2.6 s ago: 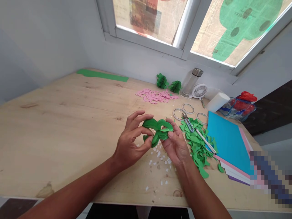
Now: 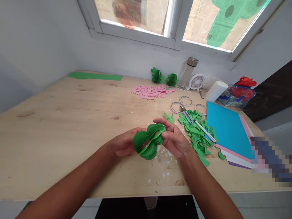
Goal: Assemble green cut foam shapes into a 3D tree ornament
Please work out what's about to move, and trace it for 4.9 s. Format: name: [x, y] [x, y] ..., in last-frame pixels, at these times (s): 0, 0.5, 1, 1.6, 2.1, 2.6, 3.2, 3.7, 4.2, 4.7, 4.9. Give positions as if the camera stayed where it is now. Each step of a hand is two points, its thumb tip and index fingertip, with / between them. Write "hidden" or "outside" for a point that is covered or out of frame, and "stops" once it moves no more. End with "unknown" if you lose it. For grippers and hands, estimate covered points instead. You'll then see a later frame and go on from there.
green layered foam ornament: [149, 141] [150, 137] [151, 133] [151, 129] [148, 126] [149, 125] [148, 126] [150, 127] stops
left hand: [150, 137]/[150, 141] [152, 137]/[158, 132] [154, 134]/[151, 128] [149, 128]/[147, 123] [145, 126]/[144, 122] [144, 126]/[145, 122] [145, 126]/[146, 121] [147, 127]/[149, 121] [149, 129]/[149, 126] stops
right hand: [161, 135]/[156, 121] [160, 132]/[156, 120] [157, 128]/[159, 115] [159, 127]/[159, 128] [154, 128]/[155, 130] [151, 128]/[151, 128] [151, 128]/[151, 126] [151, 128]/[152, 125] [152, 128]/[155, 125] stops

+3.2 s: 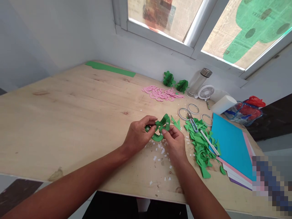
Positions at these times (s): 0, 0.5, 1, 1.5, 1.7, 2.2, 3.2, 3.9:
left hand: [157, 127]/[158, 122] [158, 128]/[160, 122] [160, 131]/[160, 128] [161, 131]/[160, 128] [161, 131]/[160, 129] [161, 131]/[160, 130] [163, 133]/[161, 131] [165, 130]/[160, 130]

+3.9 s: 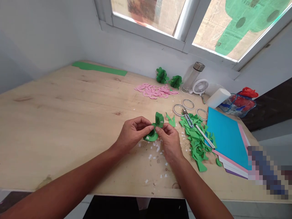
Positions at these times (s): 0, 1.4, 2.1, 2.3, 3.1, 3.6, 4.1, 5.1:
green layered foam ornament: [155, 128] [148, 122] [155, 128] [155, 128] [156, 129] [156, 132] [152, 129] [152, 129]
left hand: [156, 128]/[152, 128] [148, 120]/[148, 121] [154, 128]/[150, 126] [154, 128]/[151, 127] [155, 126]/[152, 125] [157, 133]/[157, 127] [155, 126]/[155, 124] [155, 132]/[154, 138]
right hand: [156, 128]/[157, 127] [158, 128]/[155, 125] [154, 130]/[156, 128] [155, 129]/[157, 129] [157, 128]/[157, 128] [158, 129]/[154, 127] [162, 125]/[157, 131] [152, 138]/[150, 135]

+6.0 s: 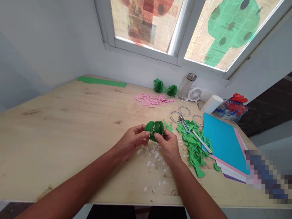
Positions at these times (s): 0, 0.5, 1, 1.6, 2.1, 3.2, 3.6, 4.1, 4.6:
green layered foam ornament: [155, 130] [154, 129] [151, 131] [150, 132] [150, 133] [150, 133] [149, 133] [149, 141] [149, 144]
left hand: [152, 134]/[151, 133] [149, 132]/[150, 131] [148, 128]/[149, 131] [146, 129]/[149, 120] [146, 127]/[149, 124] [148, 128]/[151, 121] [148, 130]/[149, 121] [150, 135]/[152, 129] [153, 135]/[150, 131]
right hand: [155, 134]/[153, 129] [157, 133]/[156, 126] [151, 137]/[149, 131] [149, 138]/[148, 132] [148, 140]/[148, 133] [148, 141]/[148, 134] [154, 139]/[149, 135] [158, 138]/[152, 136] [156, 136]/[154, 137]

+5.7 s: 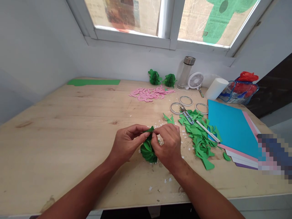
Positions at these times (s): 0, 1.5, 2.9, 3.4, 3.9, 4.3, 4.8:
green layered foam ornament: [149, 146] [137, 133] [142, 132] [144, 131] stops
left hand: [152, 134]/[150, 132] [136, 121]/[135, 119] [141, 124]/[141, 123] [140, 126]/[140, 123] [139, 128]/[140, 125] [137, 128]/[141, 125] [140, 129]/[140, 124]
right hand: [155, 133]/[153, 137] [140, 147]/[139, 127] [148, 141]/[142, 126] [151, 142]/[145, 128] [151, 141]/[144, 129] stops

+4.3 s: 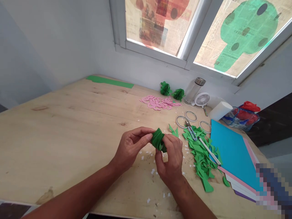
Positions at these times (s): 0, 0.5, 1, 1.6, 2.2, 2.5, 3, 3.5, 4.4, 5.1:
green layered foam ornament: [158, 140] [159, 139] [156, 136] [157, 137] [158, 143] [160, 147] [161, 148] [157, 146] [158, 137] [154, 132]
left hand: [153, 136]/[156, 133] [155, 137]/[156, 132] [158, 140]/[156, 127] [159, 144]/[156, 124] [157, 143]/[158, 123] [161, 146]/[160, 125] [163, 145]/[161, 128] [162, 144]/[160, 127] [157, 138]/[156, 124] [155, 133]/[153, 125]
right hand: [161, 150]/[159, 138] [161, 149]/[160, 137] [161, 146]/[159, 134] [160, 146]/[159, 133] [160, 144]/[163, 133] [160, 143]/[161, 140] [163, 141]/[162, 139] [165, 138]/[163, 136] [163, 139]/[163, 135] [171, 136]/[170, 129]

